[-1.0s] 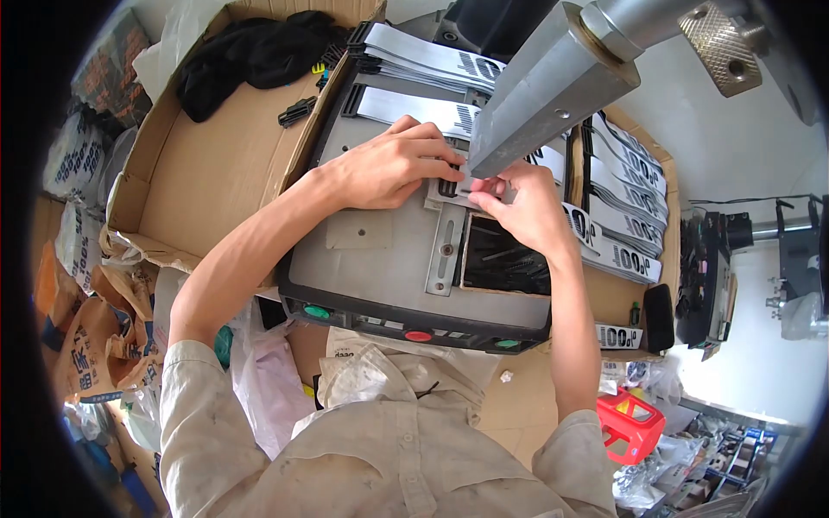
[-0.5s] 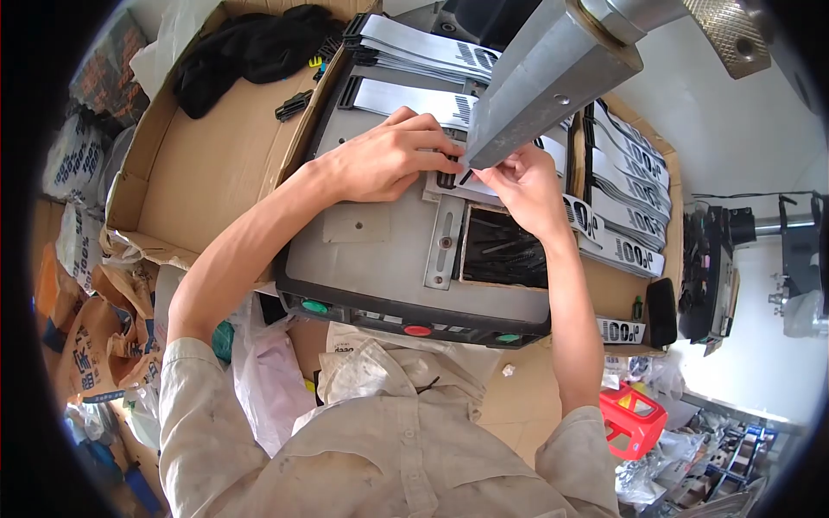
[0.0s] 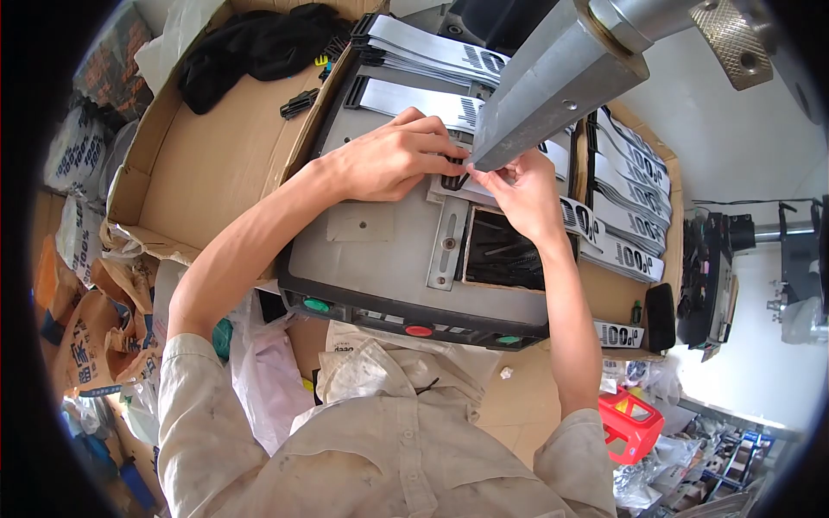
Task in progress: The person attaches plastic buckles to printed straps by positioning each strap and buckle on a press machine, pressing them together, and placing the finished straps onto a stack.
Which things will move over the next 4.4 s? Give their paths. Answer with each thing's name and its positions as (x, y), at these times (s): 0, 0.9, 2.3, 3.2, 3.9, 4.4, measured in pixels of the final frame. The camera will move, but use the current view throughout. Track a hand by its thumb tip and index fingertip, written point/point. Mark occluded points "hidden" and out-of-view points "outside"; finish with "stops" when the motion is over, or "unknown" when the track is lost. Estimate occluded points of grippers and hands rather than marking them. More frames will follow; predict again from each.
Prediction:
white printed strap: (574, 218) (567, 214) (515, 188) (510, 186) (517, 187) (517, 185)
left hand: (419, 173)/(456, 171) (422, 172)/(451, 171) (365, 266)/(414, 215) (428, 120)/(439, 105) (440, 152)/(445, 138) (447, 161)/(452, 143)
right hand: (475, 167)/(477, 155) (453, 177)/(468, 152) (540, 209)/(553, 190) (541, 213)/(553, 191) (545, 205)/(558, 189) (548, 206)/(560, 191)

